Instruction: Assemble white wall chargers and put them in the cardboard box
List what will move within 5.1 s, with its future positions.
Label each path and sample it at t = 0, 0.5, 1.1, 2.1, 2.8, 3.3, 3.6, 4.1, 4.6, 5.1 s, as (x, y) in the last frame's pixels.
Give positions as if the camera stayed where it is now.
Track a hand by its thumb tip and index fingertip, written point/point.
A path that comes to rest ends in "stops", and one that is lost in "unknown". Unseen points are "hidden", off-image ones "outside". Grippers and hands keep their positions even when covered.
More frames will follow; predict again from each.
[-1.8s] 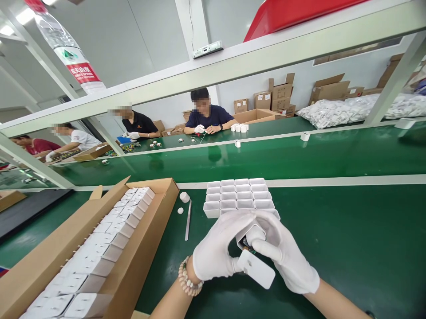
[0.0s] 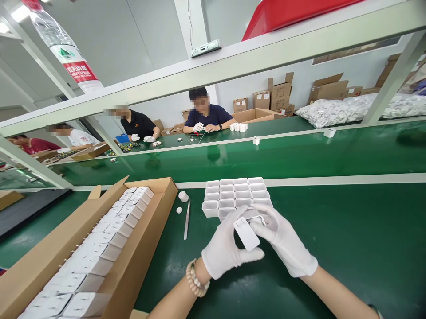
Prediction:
white wall charger with plug cap: (250, 230) (245, 236) (248, 240) (248, 246) (250, 245) (250, 248) (250, 247) (251, 251) (251, 252) (249, 256)
left hand: (260, 248)/(250, 210) (245, 233)/(245, 217) (245, 232)/(249, 222) (251, 241)/(252, 223) (252, 243)/(253, 228) (254, 241)/(255, 232) (247, 239)/(254, 229) (264, 262)/(260, 228) (274, 284)/(252, 221) (263, 263)/(264, 241)
right hand: (250, 223)/(249, 206) (256, 228)/(251, 218) (258, 228)/(252, 216) (255, 231)/(250, 224) (269, 232)/(259, 240) (258, 237)/(253, 236) (263, 230)/(253, 227) (243, 256)/(235, 222) (242, 259)/(241, 228) (241, 258)/(234, 237)

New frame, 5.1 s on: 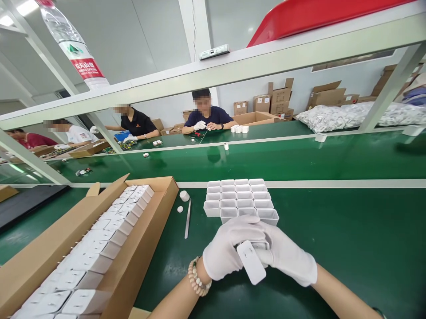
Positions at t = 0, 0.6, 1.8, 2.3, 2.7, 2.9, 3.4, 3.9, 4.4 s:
white wall charger with plug cap: (252, 253) (252, 257) (253, 227) (255, 227) (248, 231) (249, 235) (249, 240) (246, 263) (238, 266)
left hand: (266, 261)/(267, 239) (270, 267)/(268, 244) (241, 220)/(258, 221) (240, 213)/(260, 212) (238, 217)/(256, 217) (242, 217)/(257, 217) (245, 226)/(250, 227) (227, 246)/(234, 241) (224, 263)/(242, 261)
right hand: (245, 255)/(238, 235) (250, 248)/(243, 243) (261, 215)/(253, 245) (262, 212)/(254, 248) (252, 227)/(237, 233) (247, 237)/(239, 217) (247, 245)/(250, 232) (259, 275)/(243, 250) (251, 278)/(234, 256)

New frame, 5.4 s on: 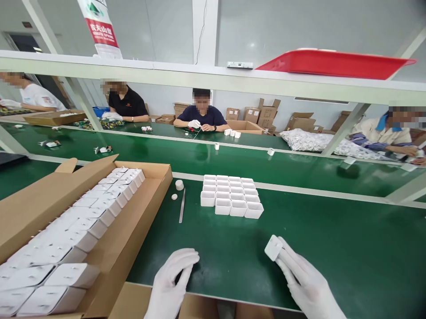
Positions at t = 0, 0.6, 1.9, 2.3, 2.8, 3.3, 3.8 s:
white wall charger with plug cap: (274, 249) (296, 240) (281, 241) (252, 241) (251, 239) (246, 237) (245, 236)
left hand: (192, 264)/(198, 261) (192, 264)/(198, 259) (196, 260)/(200, 255) (253, 238)/(255, 229) (253, 232)/(248, 231) (250, 225)/(241, 230) (247, 221)/(240, 229)
right hand: (290, 263)/(282, 245) (302, 258)/(298, 238) (289, 236)/(278, 221) (257, 252)/(261, 226) (254, 262)/(243, 237) (240, 251)/(238, 230) (236, 248)/(236, 228)

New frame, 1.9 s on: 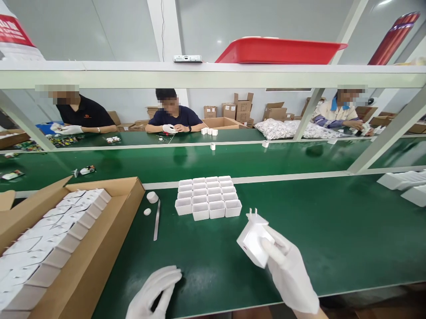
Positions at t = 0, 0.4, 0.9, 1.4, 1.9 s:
white wall charger with plug cap: (256, 242) (230, 248) (229, 246) (225, 244) (224, 242)
left hand: (173, 285)/(179, 278) (227, 247)/(230, 235) (228, 239)/(224, 239) (227, 230)/(219, 237) (225, 226)/(219, 236)
right hand: (262, 236)/(254, 220) (238, 257)/(239, 228) (236, 269)/(223, 244) (221, 260)/(217, 238) (216, 259)/(215, 237)

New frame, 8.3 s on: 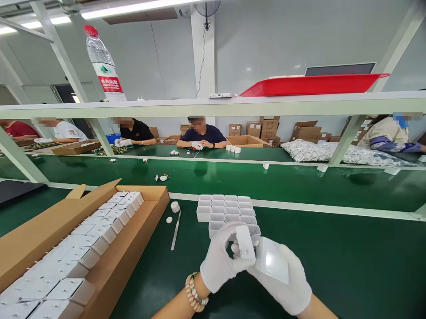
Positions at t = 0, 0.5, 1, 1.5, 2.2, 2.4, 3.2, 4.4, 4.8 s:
white plastic charger shell: (272, 261) (257, 261) (241, 277) (243, 276) (247, 261) (249, 265) (249, 264) (245, 267) (244, 270)
circuit board with white plug cap: (243, 243) (216, 213) (229, 227) (234, 231) (237, 255) (242, 265) (241, 262) (243, 249) (243, 246)
left hand: (252, 258)/(247, 229) (209, 205)/(215, 201) (222, 215)/(233, 213) (240, 245)/(233, 212) (242, 282)/(238, 221) (245, 289)/(247, 237) (244, 285)/(249, 233) (247, 270)/(237, 217) (247, 264)/(237, 219)
right hand: (272, 249)/(244, 245) (243, 275)/(244, 249) (243, 302)/(231, 269) (242, 298)/(240, 258) (241, 273)/(239, 242) (246, 273)/(241, 243) (247, 272)/(241, 243) (246, 278)/(241, 250) (243, 273)/(241, 255)

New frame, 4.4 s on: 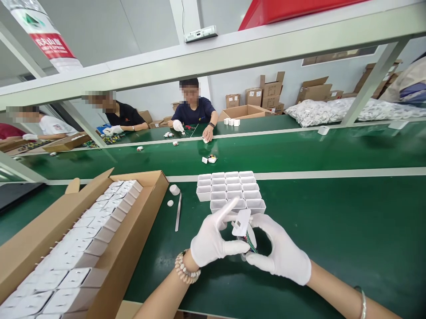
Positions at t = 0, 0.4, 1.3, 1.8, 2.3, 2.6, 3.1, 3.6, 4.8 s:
circuit board with white plug cap: (244, 229) (244, 225) (234, 221) (242, 242) (245, 246) (244, 244) (243, 239) (245, 236) (271, 267)
left hand: (249, 250)/(235, 195) (249, 244)/(236, 197) (243, 244)/(228, 194) (252, 259)/(249, 214) (253, 260)/(257, 220) (255, 263)/(256, 224) (252, 257)/(248, 209) (253, 257)/(248, 205) (263, 271)/(257, 241)
right hand: (249, 254)/(243, 229) (246, 251)/(242, 234) (252, 277)/(238, 217) (245, 243)/(242, 220) (246, 242)/(241, 218) (248, 242)/(242, 219) (246, 243)/(242, 219) (246, 245)/(241, 219) (263, 267)/(240, 211)

